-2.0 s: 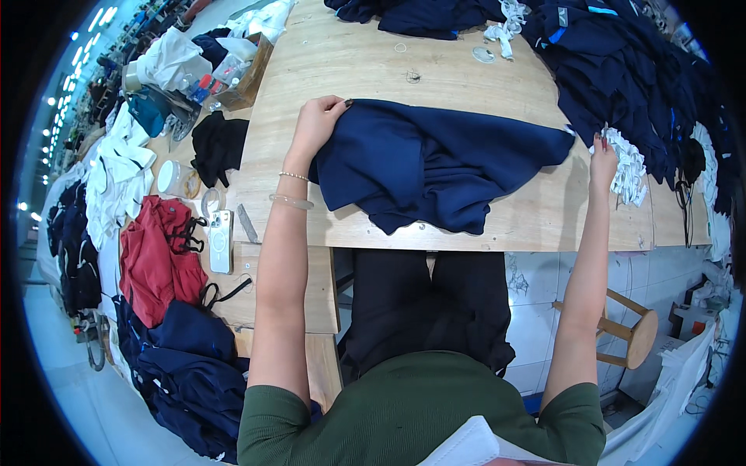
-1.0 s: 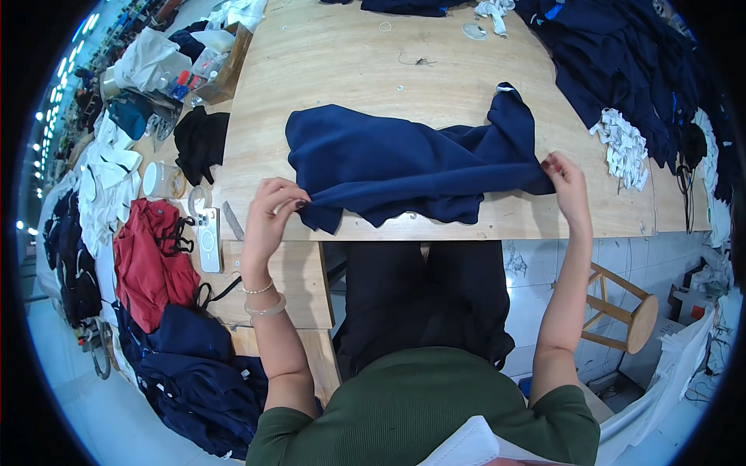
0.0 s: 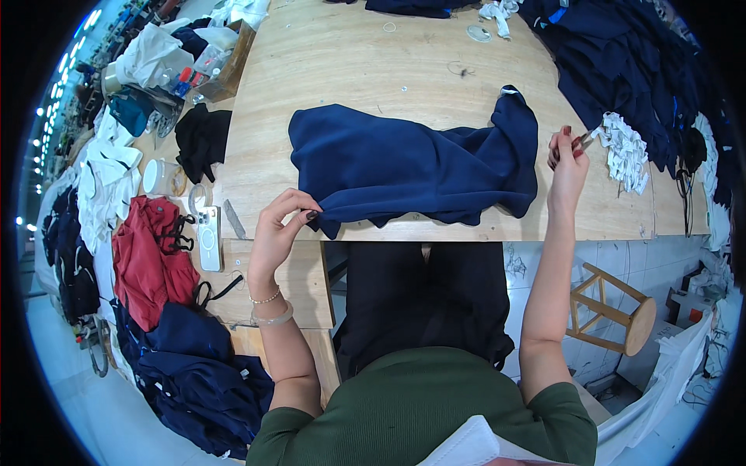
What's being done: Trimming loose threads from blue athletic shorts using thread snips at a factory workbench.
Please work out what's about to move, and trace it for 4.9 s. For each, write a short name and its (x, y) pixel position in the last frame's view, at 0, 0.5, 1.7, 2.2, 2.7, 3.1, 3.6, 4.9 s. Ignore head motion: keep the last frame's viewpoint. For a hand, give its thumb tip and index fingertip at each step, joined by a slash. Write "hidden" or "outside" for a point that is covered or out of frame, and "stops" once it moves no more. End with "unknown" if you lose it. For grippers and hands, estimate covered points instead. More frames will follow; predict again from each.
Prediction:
navy athletic shorts with white label: (408, 165) (433, 179) hidden hidden hidden hidden hidden hidden
navy athletic shorts with blue stripes: outside outside outside outside (427, 43) (440, 167) (426, 187) (431, 186)
red-handled thread snips: (584, 141) (634, 126) (493, 44) outside (557, 138) (466, 137) (475, 130) (478, 192)
left hand: (313, 213)/(318, 211) (194, 201)/(208, 182) (384, 141)/(373, 116) (392, 144)/(378, 117) (372, 130)/(340, 107) (374, 141)/(372, 123) (411, 188)/(409, 162) (420, 219)/(420, 204)
right hand: (552, 134)/(546, 132) (580, 143)/(561, 97) (486, 46)/(484, 45) outside (534, 147)/(519, 138) (459, 151)/(448, 141) (446, 134)/(424, 116) (464, 202)/(472, 190)

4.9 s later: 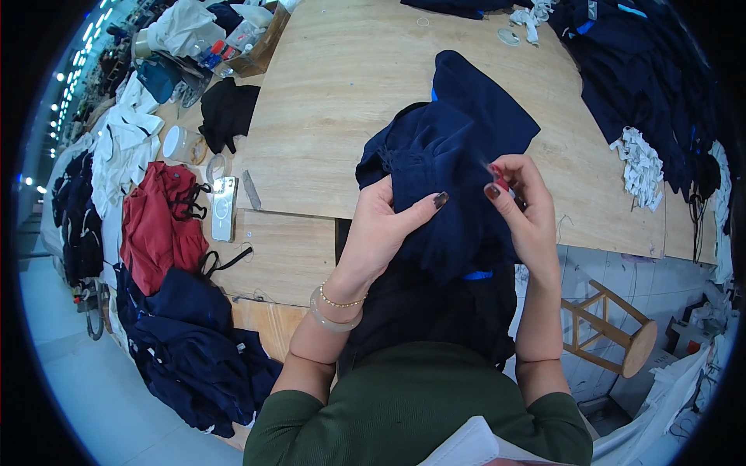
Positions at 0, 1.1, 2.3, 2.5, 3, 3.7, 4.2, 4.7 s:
red-handled thread snips: (498, 178) (477, 188) (600, 158) (563, 148) (479, 184) (478, 185) (476, 183) (467, 181)
left hand: (439, 198)/(440, 184) (440, 200)/(444, 185) (442, 209)/(439, 192) (438, 198)/(433, 195) (428, 189)/(405, 215) (428, 188)/(408, 214) (429, 187)/(409, 213) (426, 185)/(416, 209)
right hand: (483, 187)/(492, 177) (476, 197)/(485, 179) (564, 147)/(558, 148) (562, 153)/(565, 143) (475, 195)/(490, 175) (474, 196)/(488, 177) (473, 193)/(487, 176) (460, 192)/(471, 176)

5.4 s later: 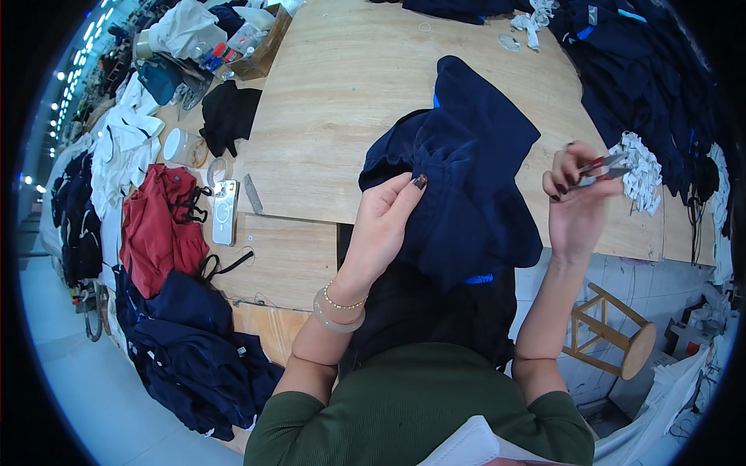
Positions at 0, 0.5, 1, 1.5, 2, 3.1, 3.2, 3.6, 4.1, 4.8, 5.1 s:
red-handled thread snips: (599, 169) (471, 178) (465, 152) (474, 177) (465, 180) (482, 160) (536, 141) (484, 166) (468, 172) (423, 152) (402, 150)
left hand: (421, 179)/(439, 192) (418, 175)/(424, 172) (434, 177)/(434, 163) (425, 166)/(429, 167) (428, 167)/(433, 167) (406, 150)/(412, 153) (406, 149)/(412, 152) (407, 145)/(412, 147) (409, 148)/(414, 152) (364, 148)/(400, 168) (339, 154)/(371, 158)
right hand: (596, 175)/(560, 150) (457, 176)/(456, 174) (446, 157)/(454, 160) (476, 183)/(482, 171) (464, 185)/(471, 170) (474, 159)/(470, 157) (505, 145)/(498, 146) (480, 171)/(487, 162) (465, 180)/(479, 168) (421, 174)/(418, 174) (403, 171)/(398, 174)

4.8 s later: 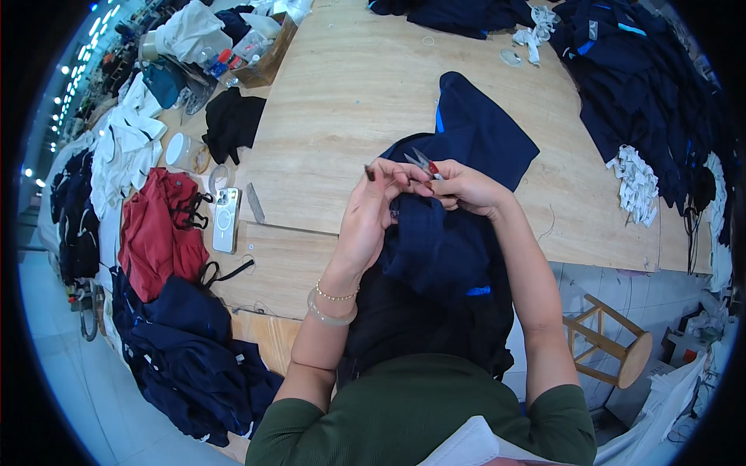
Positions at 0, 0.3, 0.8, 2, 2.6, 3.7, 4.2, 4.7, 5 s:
navy athletic shorts with blue stripes: (452, 192) (449, 198) (439, 179) (437, 206) stops
red-handled thread snips: (427, 167) (406, 164) hidden (463, 188) (556, 168) (484, 164) (564, 142) (485, 205) (480, 201)
left hand: (371, 162)/(405, 182) (347, 167)/(377, 172) (338, 160)/(337, 158) (436, 190)/(437, 186) (445, 183)/(445, 185) (449, 185)/(443, 167) (407, 155)/(409, 149) (435, 189)/(442, 172) (440, 189)/(448, 174)
right hand: (424, 188)/(421, 188) (407, 185)/(401, 187) (594, 92)/(572, 73) (467, 189)/(466, 183) (538, 161)/(534, 160) (460, 166)/(459, 160) (556, 147)/(556, 146) (486, 208)/(493, 209) (479, 204)/(488, 205)

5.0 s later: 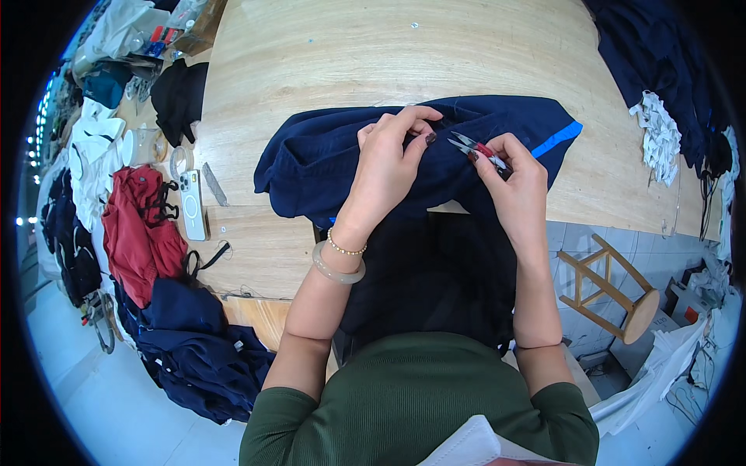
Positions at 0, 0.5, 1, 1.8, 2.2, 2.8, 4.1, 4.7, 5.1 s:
navy athletic shorts with blue stripes: (420, 157) (419, 158) (420, 157) (420, 157) (418, 157) (420, 156) (404, 163) (413, 157) (410, 157)
red-handled thread snips: (478, 151) (475, 144) (476, 138) (487, 137) (461, 133) (459, 128) (532, 131) (512, 123) (533, 105)
left hand: (425, 138)/(433, 117) (427, 135)/(425, 126) (443, 146)/(442, 130) (414, 116)/(419, 114) (416, 114)/(421, 113) (411, 112)/(417, 111) (268, 309)/(223, 310) (487, 146)/(488, 131) (465, 123)/(469, 123)
right hand: (477, 155)/(488, 156) (474, 150)/(482, 151) (473, 145)/(481, 146) (495, 142)/(496, 128) (464, 140)/(466, 124) (467, 133)/(467, 116) (525, 130)/(522, 119) (505, 127)/(509, 121) (519, 119)/(530, 111)

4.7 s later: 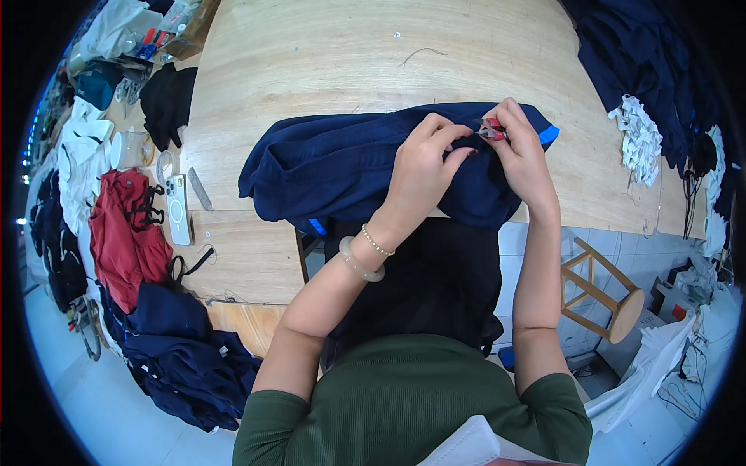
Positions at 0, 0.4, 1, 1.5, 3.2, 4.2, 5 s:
navy athletic shorts with blue stripes: (394, 163) (391, 163) (388, 164) (386, 164) (379, 144) (394, 132) (399, 132)
red-handled thread snips: (491, 129) (511, 111) (484, 135) (475, 137) (588, 96) (518, 112) (511, 112)
left hand: (466, 152)/(466, 137) (444, 130)/(448, 130) (444, 126)/(451, 127) (443, 124)/(450, 125) (188, 147)/(221, 103) (373, 143)/(380, 136) (388, 131)/(371, 117)
right hand: (484, 134)/(487, 127) (497, 125)/(508, 117) (489, 141)/(498, 129) (486, 142)/(491, 131) (578, 115)/(578, 99) (483, 98)/(471, 89) (474, 102)/(460, 94)

